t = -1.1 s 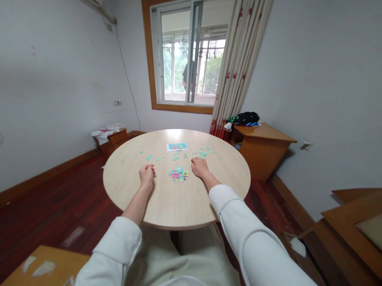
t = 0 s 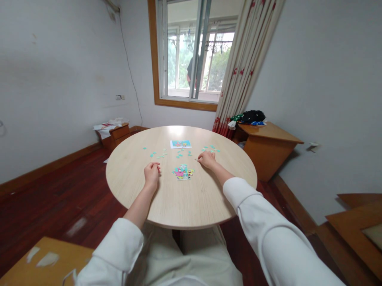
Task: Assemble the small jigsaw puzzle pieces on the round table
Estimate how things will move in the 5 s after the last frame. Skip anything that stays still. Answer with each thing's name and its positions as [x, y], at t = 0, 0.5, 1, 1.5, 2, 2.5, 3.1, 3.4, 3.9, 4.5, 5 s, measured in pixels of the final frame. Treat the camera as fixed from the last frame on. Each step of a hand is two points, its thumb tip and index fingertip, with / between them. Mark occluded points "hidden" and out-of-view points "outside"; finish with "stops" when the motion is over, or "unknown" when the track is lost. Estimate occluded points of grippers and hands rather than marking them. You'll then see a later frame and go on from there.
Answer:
small dark-patterned puzzle piece: [196, 160] [196, 162] [197, 168] [191, 177] [190, 178] stops
left hand: [157, 166]/[159, 165] [158, 166]/[160, 165] [165, 168]/[168, 168] [184, 183]/[191, 180] [185, 185]/[191, 181] [186, 185]/[191, 179] [188, 184]/[191, 180] [188, 183]/[191, 175] [189, 185]/[191, 177] [174, 172]/[175, 168] [173, 171]/[174, 168]
right hand: [198, 160]/[199, 160] [198, 162]/[197, 162] [198, 168]/[195, 166] [193, 178]/[191, 177] [192, 178]/[191, 179] [198, 175]/[192, 176] [203, 171]/[196, 170] [204, 171]/[198, 169] [203, 171]/[197, 169] [204, 168]/[200, 167] [216, 158]/[216, 157]

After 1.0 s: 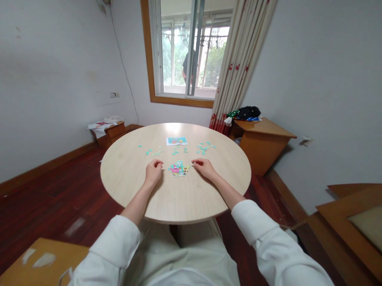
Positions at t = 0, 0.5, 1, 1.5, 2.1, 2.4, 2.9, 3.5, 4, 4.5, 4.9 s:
small dark-patterned puzzle piece: [193, 164] [187, 174] [186, 174] stops
left hand: [161, 165]/[163, 165] [180, 180]/[187, 177] [180, 181]/[187, 178] [182, 181]/[187, 175] [183, 180]/[187, 176] [184, 179]/[187, 171] [184, 181]/[186, 173] [170, 169]/[171, 165] stops
right hand: [193, 164]/[191, 163] [189, 174]/[186, 174] [188, 174]/[186, 175] [193, 172]/[187, 172] [198, 168]/[192, 166] [199, 167]/[193, 165] [199, 167]/[193, 166] [200, 164]/[195, 163] [211, 154]/[211, 153] [201, 155]/[199, 154] [186, 157]/[183, 155]

